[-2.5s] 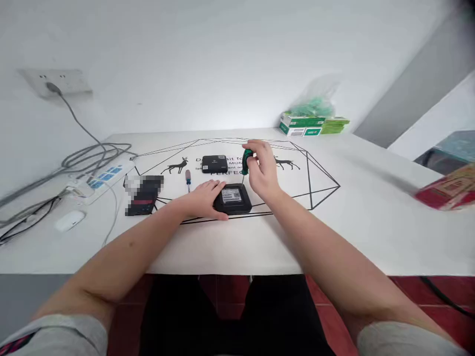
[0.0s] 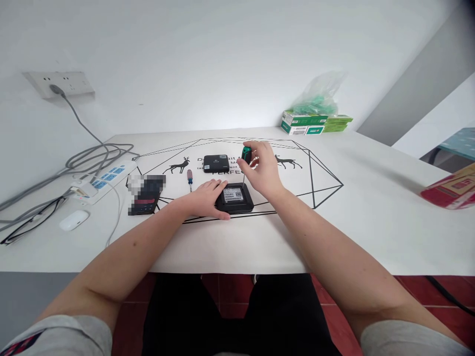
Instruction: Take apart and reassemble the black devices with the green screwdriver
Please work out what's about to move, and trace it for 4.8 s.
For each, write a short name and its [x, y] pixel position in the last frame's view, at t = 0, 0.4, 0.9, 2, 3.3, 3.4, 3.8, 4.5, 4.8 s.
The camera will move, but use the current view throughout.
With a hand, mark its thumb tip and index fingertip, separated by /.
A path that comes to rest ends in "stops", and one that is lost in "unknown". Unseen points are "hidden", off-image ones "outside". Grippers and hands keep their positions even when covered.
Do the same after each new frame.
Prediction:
green and black screwdriver: [246, 158] [248, 157] [245, 160] [247, 158] [245, 156] [245, 155] [245, 156] [240, 161] [238, 164]
black device with large white label: [234, 198] [234, 198] [234, 198] [234, 198] [233, 198] [233, 198] [233, 198] [239, 202] [243, 206]
left hand: [232, 220]/[226, 182] [232, 220]/[225, 182] [232, 220]/[226, 182] [231, 219]/[226, 182] [215, 182]/[217, 187] [210, 181]/[213, 186] [203, 179]/[207, 177] [231, 222]/[231, 189] [236, 228]/[235, 189]
right hand: [239, 161]/[242, 146] [242, 159]/[248, 143] [238, 161]/[239, 147] [242, 160]/[242, 143] [241, 155]/[253, 142] [241, 156]/[252, 143] [241, 157]/[251, 142] [236, 161]/[242, 147] [233, 166]/[237, 152]

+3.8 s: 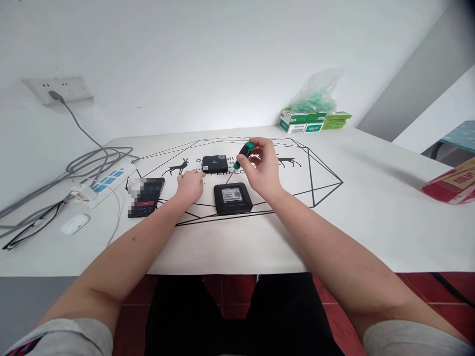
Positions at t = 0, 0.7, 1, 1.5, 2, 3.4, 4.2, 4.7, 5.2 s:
green and black screwdriver: [243, 156] [238, 161] [236, 164] [233, 167] [232, 168] [233, 168] [232, 166] [233, 168] [229, 169]
black device with large white label: [232, 199] [239, 202] [242, 206] stops
left hand: [202, 180]/[207, 178] [230, 223]/[230, 189] [236, 228]/[234, 189] stops
right hand: [239, 157]/[248, 142] [234, 161]/[240, 147] [231, 166]/[235, 152] [231, 169]/[226, 153] [240, 164]/[226, 157] [225, 169]/[233, 156] [230, 165]/[231, 156] [234, 168]/[226, 153] [235, 164]/[222, 156]

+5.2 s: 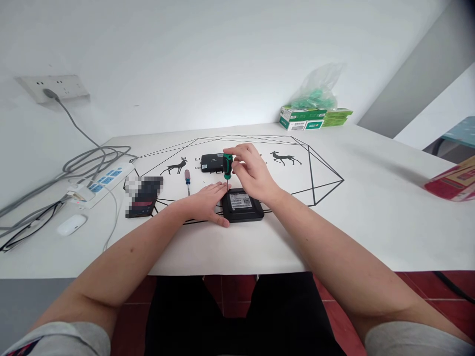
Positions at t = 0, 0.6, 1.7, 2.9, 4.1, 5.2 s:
right hand: [234, 162]/[221, 154] [228, 168]/[227, 152] [234, 167]/[226, 149] [229, 165]/[232, 147] [231, 167]/[225, 150] [233, 166]/[224, 151]

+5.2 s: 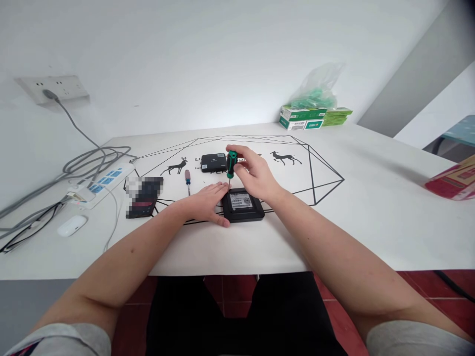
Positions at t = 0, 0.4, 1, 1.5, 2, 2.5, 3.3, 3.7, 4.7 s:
green and black screwdriver: [232, 165] [232, 165] [233, 163] [231, 165] [234, 161] [237, 158] [243, 161] [234, 167] [230, 171]
black device with large white label: [243, 205] [243, 204] [242, 204] [242, 204] [243, 204] [243, 204] [243, 204] [240, 197] [239, 195]
left hand: [233, 228]/[230, 185] [232, 227]/[230, 185] [233, 228]/[232, 185] [233, 228]/[231, 186] [234, 228]/[233, 185] [232, 196]/[229, 189] [237, 229]/[238, 190] [233, 215]/[234, 183] [233, 212]/[232, 182]
right hand: [233, 166]/[224, 151] [230, 167]/[226, 150] [232, 165]/[230, 148] [227, 168]/[223, 152] [233, 165]/[231, 145] [236, 160]/[241, 142] [238, 160]/[241, 143] [230, 167]/[231, 152] [223, 173]/[227, 160]

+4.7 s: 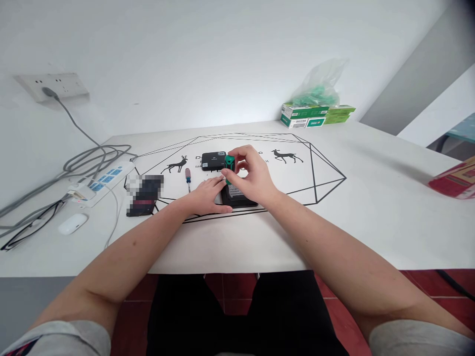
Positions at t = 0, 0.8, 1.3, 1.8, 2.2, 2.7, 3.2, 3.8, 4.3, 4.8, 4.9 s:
right hand: [223, 172]/[227, 158] [236, 165]/[224, 162] [222, 170]/[229, 161] [231, 162]/[223, 155] [236, 158]/[226, 158] [229, 164]/[232, 157] [239, 159]/[224, 158] [229, 165]/[234, 156] [240, 160]/[225, 158] [223, 172]/[230, 158] [227, 170]/[229, 156]

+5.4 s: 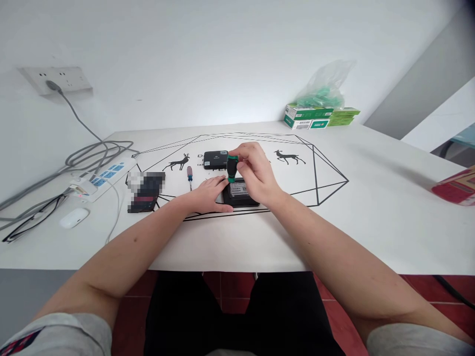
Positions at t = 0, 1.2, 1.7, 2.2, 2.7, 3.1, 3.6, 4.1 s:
left hand: [234, 210]/[231, 183] [232, 196]/[228, 196] [230, 198]/[234, 192] [230, 198]/[234, 191] [230, 198]/[235, 192] [230, 198]/[235, 191] [230, 198]/[234, 193] [229, 201]/[230, 195]
right hand: [239, 163]/[227, 157] [235, 162]/[240, 149] [233, 168]/[229, 154] [230, 170]/[225, 150] [230, 172]/[222, 148] [226, 172]/[222, 153] [231, 165]/[234, 143] [229, 168]/[231, 146]

